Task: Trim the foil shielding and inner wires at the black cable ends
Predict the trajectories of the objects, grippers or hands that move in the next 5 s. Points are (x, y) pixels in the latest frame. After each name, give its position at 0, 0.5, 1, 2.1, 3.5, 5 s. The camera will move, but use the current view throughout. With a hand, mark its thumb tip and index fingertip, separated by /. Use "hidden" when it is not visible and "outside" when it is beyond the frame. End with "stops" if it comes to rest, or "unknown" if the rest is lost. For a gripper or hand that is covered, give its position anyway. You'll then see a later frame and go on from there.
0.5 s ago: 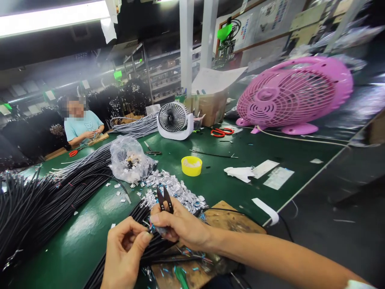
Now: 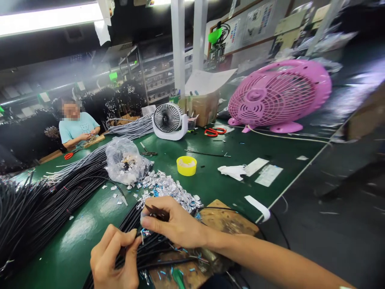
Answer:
small black snips: (158, 214) (161, 218) (167, 228) (160, 221) (162, 217) (155, 228)
black cable with stripped end: (137, 234) (141, 234) (140, 238) (135, 225) (131, 221) (134, 222)
left hand: (135, 235)/(141, 246) (138, 231)/(147, 242) (139, 232)/(142, 253) (133, 229)/(139, 234) (131, 225)/(136, 232) (133, 224)/(143, 233)
right hand: (138, 220)/(153, 229) (147, 222)/(150, 228) (146, 230)/(162, 237) (145, 222)/(143, 225) (145, 215)/(144, 217) (141, 229)/(144, 232)

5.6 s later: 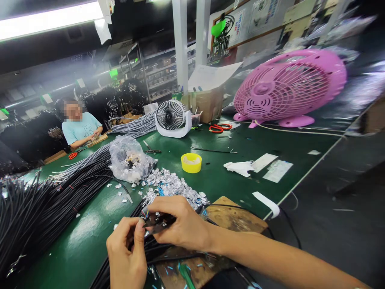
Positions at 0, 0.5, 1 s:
small black snips: (160, 223) (165, 228) (174, 194)
left hand: (141, 220)/(149, 229) (143, 218)/(137, 238) (133, 219)/(138, 234)
right hand: (153, 224)/(147, 222) (153, 226)/(154, 233) (157, 189)/(163, 210)

